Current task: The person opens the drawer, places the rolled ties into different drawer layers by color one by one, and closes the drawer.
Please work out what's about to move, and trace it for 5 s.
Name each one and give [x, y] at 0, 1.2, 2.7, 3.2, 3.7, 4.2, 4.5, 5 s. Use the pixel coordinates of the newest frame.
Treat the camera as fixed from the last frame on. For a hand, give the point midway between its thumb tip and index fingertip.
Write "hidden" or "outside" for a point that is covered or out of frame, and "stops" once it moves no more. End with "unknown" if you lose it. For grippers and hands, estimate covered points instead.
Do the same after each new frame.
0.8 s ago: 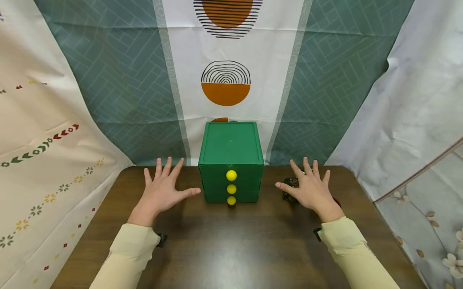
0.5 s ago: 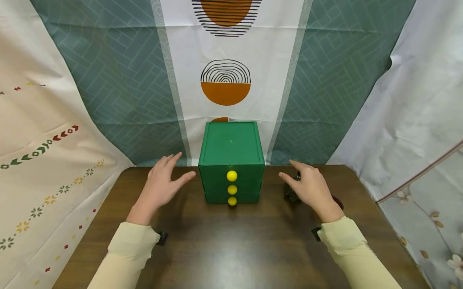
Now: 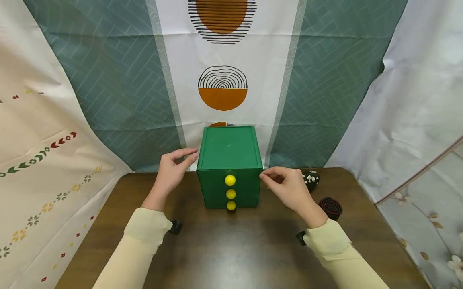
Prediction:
top green drawer with yellow knob: [230, 177] [229, 178] [230, 178] [230, 179] [230, 182] [230, 184] [230, 185] [229, 188]
right hand: [259, 177] [228, 180] [227, 180] [227, 183] [228, 184] [228, 186] [228, 187] [228, 193]

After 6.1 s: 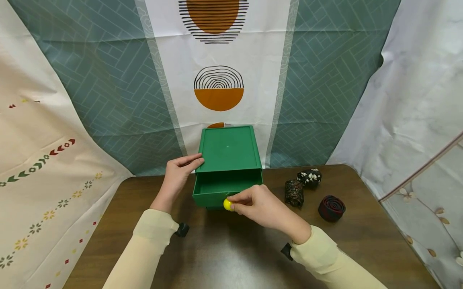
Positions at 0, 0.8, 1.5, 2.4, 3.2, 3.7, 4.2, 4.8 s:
rolled brown patterned tie: [294, 193] [294, 193] [294, 193] [294, 193] [289, 192] [288, 193] [288, 194] [288, 168]
right hand: [226, 206] [233, 210] [289, 161] [299, 191] [293, 192] [289, 189] [291, 194] [289, 164]

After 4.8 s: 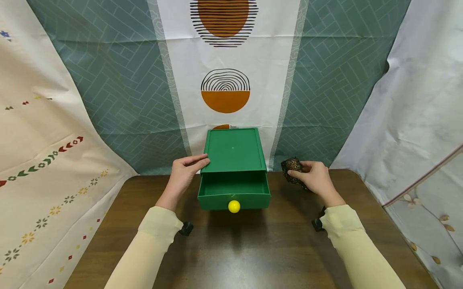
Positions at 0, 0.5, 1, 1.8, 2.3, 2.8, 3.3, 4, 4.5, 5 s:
rolled brown patterned tie: [293, 170] [286, 147] [259, 148] [235, 169] [234, 176] [232, 181] [231, 184] stops
right hand: [293, 167] [285, 145] [259, 150] [232, 172] [228, 179] [228, 183] [228, 186] [228, 187] [227, 186] [233, 180]

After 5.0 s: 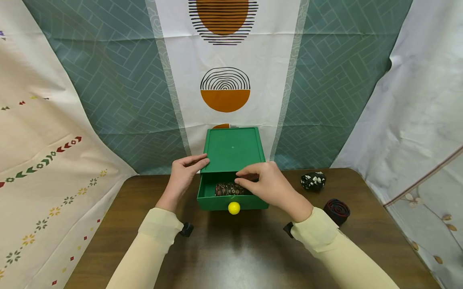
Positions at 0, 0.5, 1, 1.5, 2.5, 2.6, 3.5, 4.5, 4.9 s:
top green drawer with yellow knob: [234, 202] [234, 202] [234, 202] [234, 203] [233, 201] [233, 201] [233, 197] [232, 193] [232, 192]
right hand: [233, 181] [235, 192] [231, 207] [232, 208] [230, 205] [230, 205] [229, 201] [230, 197] [231, 195]

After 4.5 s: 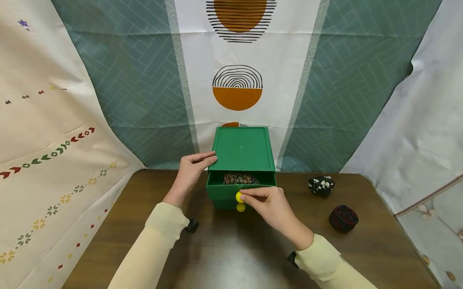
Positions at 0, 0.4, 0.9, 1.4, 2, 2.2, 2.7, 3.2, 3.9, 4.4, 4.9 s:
top green drawer with yellow knob: [240, 193] [240, 191] [240, 190] [241, 188] [241, 186] [240, 185] [240, 183] stops
right hand: [238, 196] [239, 195] [239, 192] [239, 190] [239, 189] [239, 188] [238, 185] [239, 183] [240, 180] [240, 181] [244, 193]

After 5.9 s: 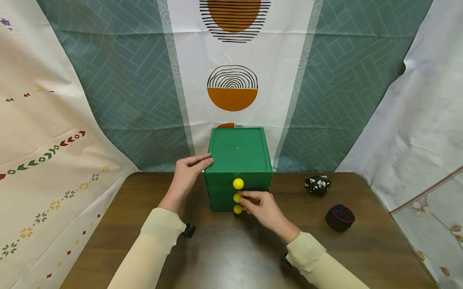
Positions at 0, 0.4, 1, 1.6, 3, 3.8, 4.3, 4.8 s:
middle green drawer with yellow knob: [237, 195] [237, 195] [238, 195] [237, 195] [237, 197] [238, 202] [238, 205] [239, 208]
right hand: [237, 198] [236, 198] [235, 198] [234, 198] [234, 201] [235, 205] [234, 210] [234, 213]

